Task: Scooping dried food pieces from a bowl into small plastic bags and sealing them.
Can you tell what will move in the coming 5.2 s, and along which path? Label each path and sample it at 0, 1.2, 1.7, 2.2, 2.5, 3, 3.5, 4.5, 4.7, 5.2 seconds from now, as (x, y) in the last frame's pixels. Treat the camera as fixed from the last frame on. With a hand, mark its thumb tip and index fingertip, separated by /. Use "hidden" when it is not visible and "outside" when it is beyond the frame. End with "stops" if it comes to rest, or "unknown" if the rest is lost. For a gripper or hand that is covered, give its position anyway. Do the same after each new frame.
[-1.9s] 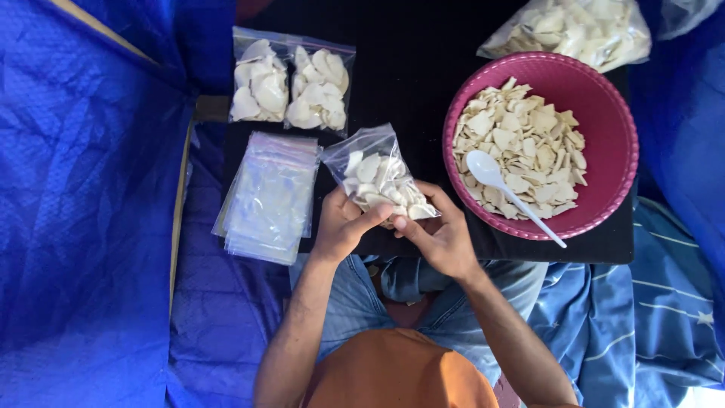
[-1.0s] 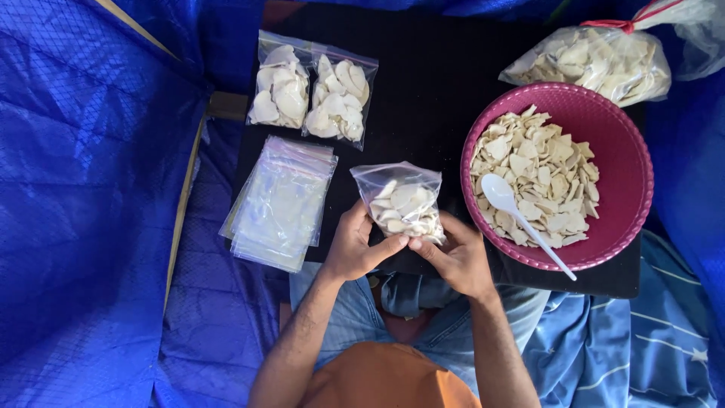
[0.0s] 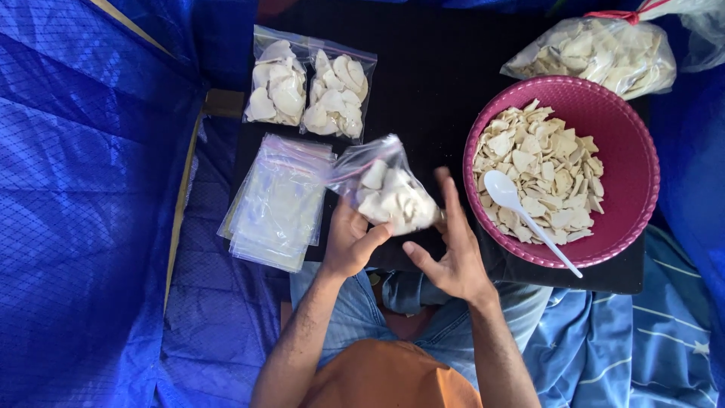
small zip bag of dried food pieces: (385, 189) (414, 223) (405, 214) (401, 209) (386, 217) (387, 219) (385, 217) stops
left hand: (397, 229)/(380, 182) (377, 216)/(380, 183) (387, 226)/(379, 190) (383, 218)/(372, 181) (377, 228)/(372, 198) (387, 236)/(373, 196) (391, 241)/(376, 203) (383, 234)/(371, 191) (380, 227)/(371, 192) (378, 222)/(374, 193)
right hand: (406, 243)/(448, 179) (405, 254)/(425, 211) (418, 250)/(433, 205) (429, 226)/(418, 222) (423, 232)/(417, 217) (409, 245)/(414, 218) (417, 238)/(419, 218) (429, 232)/(424, 223) (433, 232)/(430, 220) (415, 240)/(421, 221)

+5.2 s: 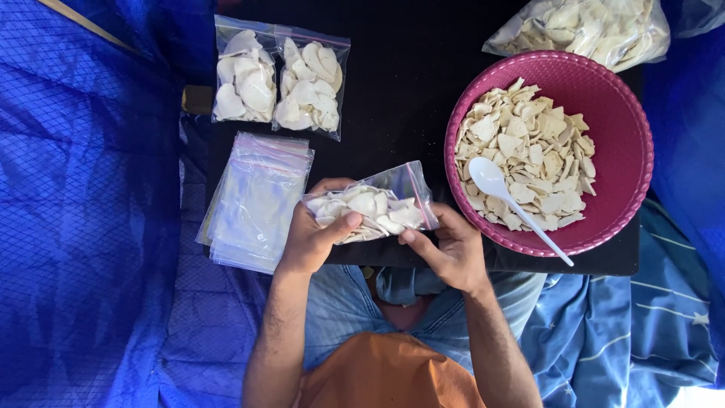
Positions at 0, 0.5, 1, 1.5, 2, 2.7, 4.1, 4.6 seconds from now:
small zip bag of dried food pieces: (372, 209) (374, 211) (378, 209) (380, 208) (382, 214) (393, 211) (392, 228) (406, 226)
white plastic spoon: (511, 202) (511, 202) (511, 202) (511, 202) (511, 202) (511, 202) (525, 170) (494, 162)
left hand: (362, 219)/(358, 188) (358, 220)/(361, 191) (355, 221)/(359, 183) (374, 238)/(354, 172) (372, 232)/(365, 195) (372, 213)/(333, 161) (389, 243)/(384, 238) (423, 243)/(413, 226)
right hand: (403, 235)/(407, 214) (401, 238)/(414, 215) (398, 240)/(406, 215) (392, 244)/(404, 224) (392, 243)/(404, 232) (390, 244)/(411, 220) (546, 187)/(540, 181) (511, 171)/(509, 167)

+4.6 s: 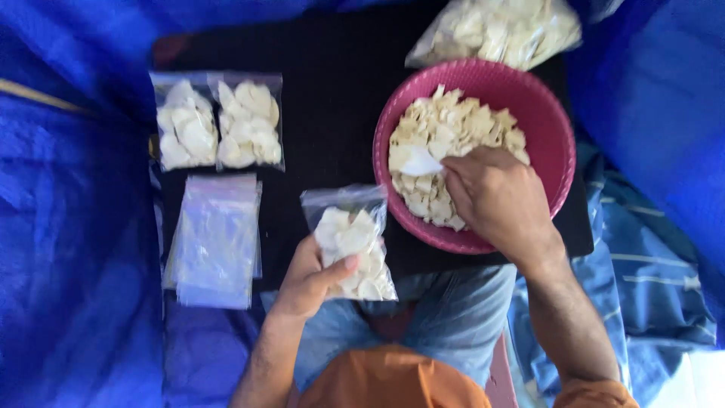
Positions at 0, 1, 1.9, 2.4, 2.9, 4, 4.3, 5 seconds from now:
small zip bag of dried food pieces: (351, 241) (381, 274) (329, 237) (335, 245) (353, 254) (350, 247) (342, 254) (331, 255)
white plastic spoon: (434, 165) (425, 236) (493, 186) (467, 217) (464, 204) (448, 212) (468, 294) (400, 261)
left hand: (367, 256)/(362, 240) (377, 301)/(386, 270) (340, 284)/(344, 220) (360, 301)/(357, 241) (359, 290)/(364, 247) (354, 260)/(364, 230) (345, 266)/(353, 235) (330, 273)/(334, 254)
right hand: (448, 172)/(447, 168) (451, 240)/(449, 231) (523, 175)/(531, 193) (483, 215)/(489, 212) (483, 208)/(483, 199) (475, 219)/(469, 204) (501, 305)/(496, 292) (410, 266)/(410, 262)

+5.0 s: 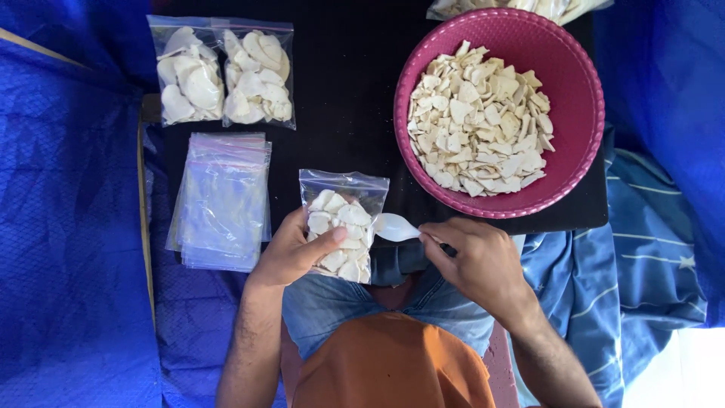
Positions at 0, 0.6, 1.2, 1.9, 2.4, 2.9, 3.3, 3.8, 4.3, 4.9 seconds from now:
small zip bag of dried food pieces: (341, 224) (303, 237) (296, 255) (347, 255) (358, 250) (331, 206) (329, 206) (351, 221) (372, 249) (372, 252)
white plastic spoon: (412, 232) (398, 226) (358, 208) (396, 222) (399, 224) (516, 130) (491, 128) (479, 138) (445, 200) (418, 227)
pale dried food piece: (420, 235) (420, 235) (334, 194) (371, 215) hidden hidden hidden hidden hidden hidden
left hand: (339, 242)/(343, 223) (299, 255)/(305, 233) (297, 261)/(307, 242) (343, 270)/(359, 239) (350, 273)/(364, 240) (346, 231)/(338, 196) (343, 225)/(342, 204) (369, 245)/(364, 216) (372, 275)/(383, 238) (370, 283)/(378, 250)
right hand: (424, 237)/(423, 233) (405, 231)/(411, 229) (373, 216)/(370, 210) (425, 233)/(421, 215) (431, 234)/(422, 225) (546, 151)/(549, 130) (510, 140)/(513, 128) (492, 146)/(489, 145) (479, 212)/(473, 196) (450, 234)/(442, 225)

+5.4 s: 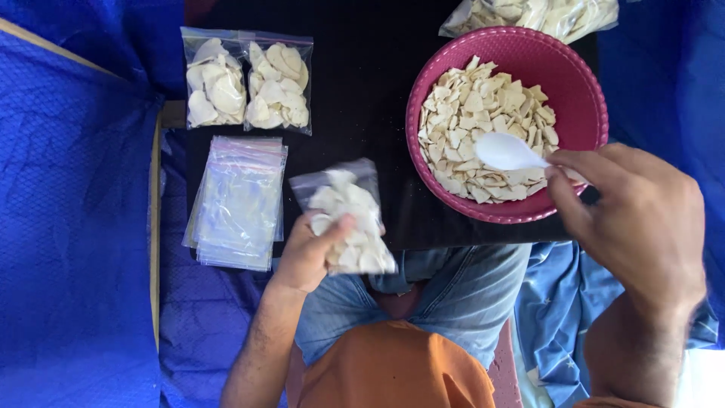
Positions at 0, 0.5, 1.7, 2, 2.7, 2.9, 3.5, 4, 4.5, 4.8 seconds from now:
small zip bag of dried food pieces: (344, 218) (343, 206) (349, 201) (349, 202) (351, 213) (355, 211) (361, 211) (373, 224) (395, 242) (369, 223)
white plastic spoon: (529, 159) (487, 147) (466, 153) (481, 154) (498, 163) (476, 179) (462, 185) (482, 180) (466, 209) (515, 165)
left hand: (348, 226)/(360, 209) (367, 254)/(363, 198) (376, 259)/(350, 190) (364, 254)/(352, 204) (364, 264)/(356, 205) (368, 257)/(359, 195) (367, 259)/(359, 201) (367, 243)/(364, 183) (381, 266)/(394, 211) (363, 239)/(366, 212)
right hand: (560, 170)/(564, 153) (510, 156)/(512, 145) (480, 161)/(486, 162) (505, 167)/(506, 153) (520, 170)/(527, 165) (496, 185)/(501, 184) (483, 189)/(491, 191) (508, 190)/(508, 176) (497, 221)/(496, 206) (543, 178)/(546, 158)

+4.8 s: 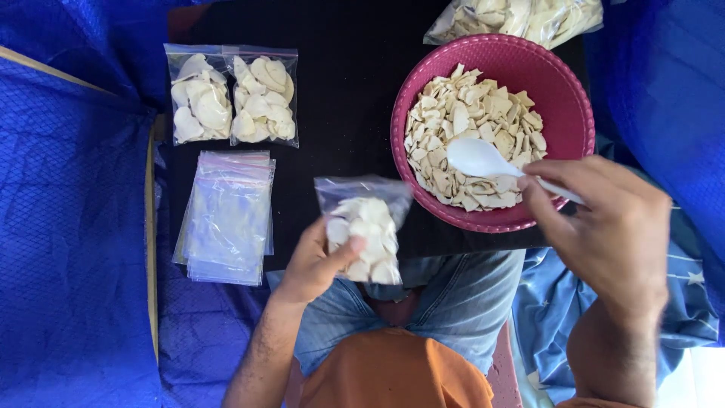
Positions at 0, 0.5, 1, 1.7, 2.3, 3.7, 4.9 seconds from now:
small zip bag of dried food pieces: (362, 230) (346, 210) (330, 197) (314, 191) (330, 174) (342, 193) (345, 205)
white plastic spoon: (505, 169) (469, 183) stops
left hand: (356, 247)/(359, 219) (336, 223)/(343, 194) (337, 204)/(296, 164) (318, 203)/(306, 165) (349, 215)/(326, 172) (338, 222)/(313, 173) (331, 223)/(324, 193)
right hand: (534, 182)/(536, 162) (444, 232)/(465, 204) (348, 215)/(359, 188) (336, 222)/(365, 158) (358, 209)/(370, 176) (349, 229)/(361, 181) (352, 235)/(365, 193)

